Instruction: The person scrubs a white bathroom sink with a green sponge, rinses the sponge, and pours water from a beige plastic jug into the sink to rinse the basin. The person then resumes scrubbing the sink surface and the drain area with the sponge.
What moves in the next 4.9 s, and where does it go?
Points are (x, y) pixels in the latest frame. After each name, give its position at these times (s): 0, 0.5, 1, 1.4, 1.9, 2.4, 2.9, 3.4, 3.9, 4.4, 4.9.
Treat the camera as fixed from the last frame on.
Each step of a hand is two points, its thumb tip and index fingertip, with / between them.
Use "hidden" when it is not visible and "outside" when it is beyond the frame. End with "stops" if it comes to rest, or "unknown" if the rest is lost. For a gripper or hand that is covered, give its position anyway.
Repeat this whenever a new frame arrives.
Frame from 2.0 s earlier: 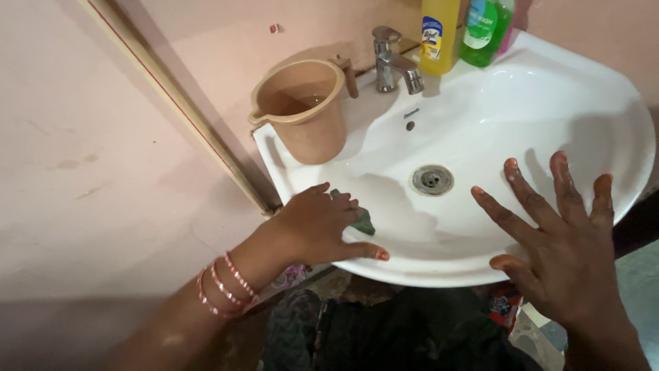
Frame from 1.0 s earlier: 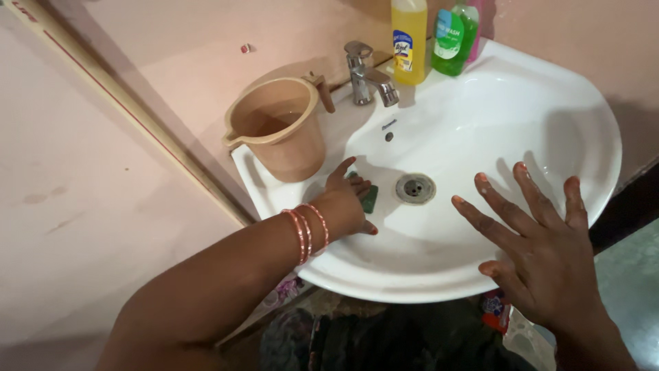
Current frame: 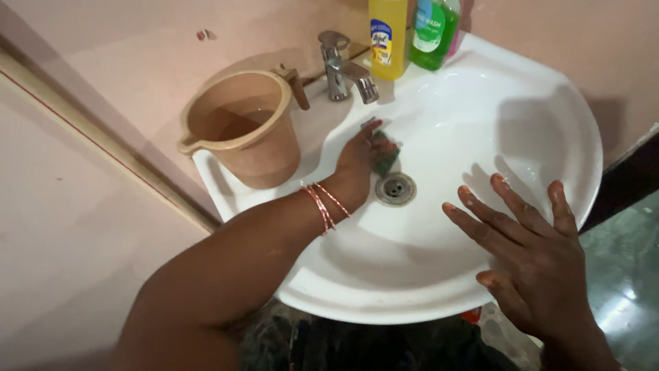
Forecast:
green sponge: (384, 156) (382, 173) (380, 191) (358, 191) (327, 164) (400, 103) (428, 119) (507, 141) (497, 116) (490, 129) (430, 200)
left hand: (365, 167)/(395, 144) (373, 170)/(371, 181) (365, 187)/(387, 160) (356, 221)/(370, 199) (335, 227)/(338, 177) (380, 155)/(407, 116) (415, 159)/(435, 129) (496, 184)/(539, 139) (481, 158)/(521, 114) (472, 167)/(515, 133) (392, 218)/(436, 215)
right hand: (473, 267)/(451, 206) (478, 265)/(456, 206) (480, 271)/(463, 209) (478, 273)/(463, 211) (470, 273)/(464, 210) (471, 271)/(463, 212) (472, 263)/(463, 210) (468, 267)/(459, 211) (467, 264)/(460, 209) (462, 265)/(458, 210) (583, 266)/(490, 215)

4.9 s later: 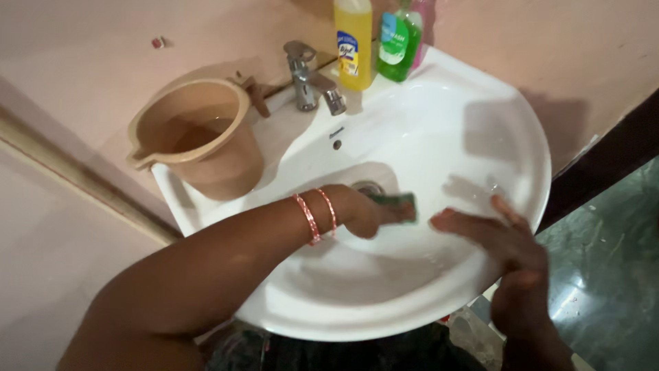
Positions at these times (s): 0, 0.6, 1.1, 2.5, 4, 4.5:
green sponge: (395, 207) (364, 165) (379, 158) hidden (324, 241) (326, 228)
left hand: (359, 226)/(402, 221) (388, 186)/(398, 182) (371, 186)/(392, 166) (332, 218)/(335, 215) (324, 224)/(328, 219) (354, 173)/(360, 168)
right hand: (523, 268)/(446, 222) (539, 229)/(467, 208) (542, 249)/(467, 222) (529, 233)/(459, 222) (512, 231)/(462, 226) (436, 251)/(412, 237)

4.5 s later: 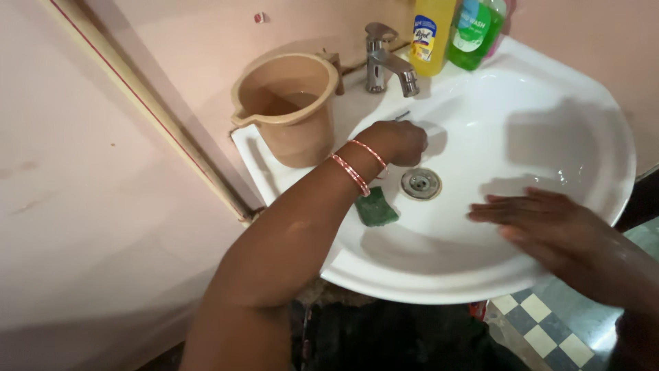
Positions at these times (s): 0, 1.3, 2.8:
green sponge: (375, 207) (365, 165) (443, 108)
left hand: (410, 155)/(415, 152) (438, 60)/(451, 50) (442, 56)/(448, 56)
right hand: (502, 232)/(474, 218) (384, 210)/(350, 192) (438, 160)/(456, 99)

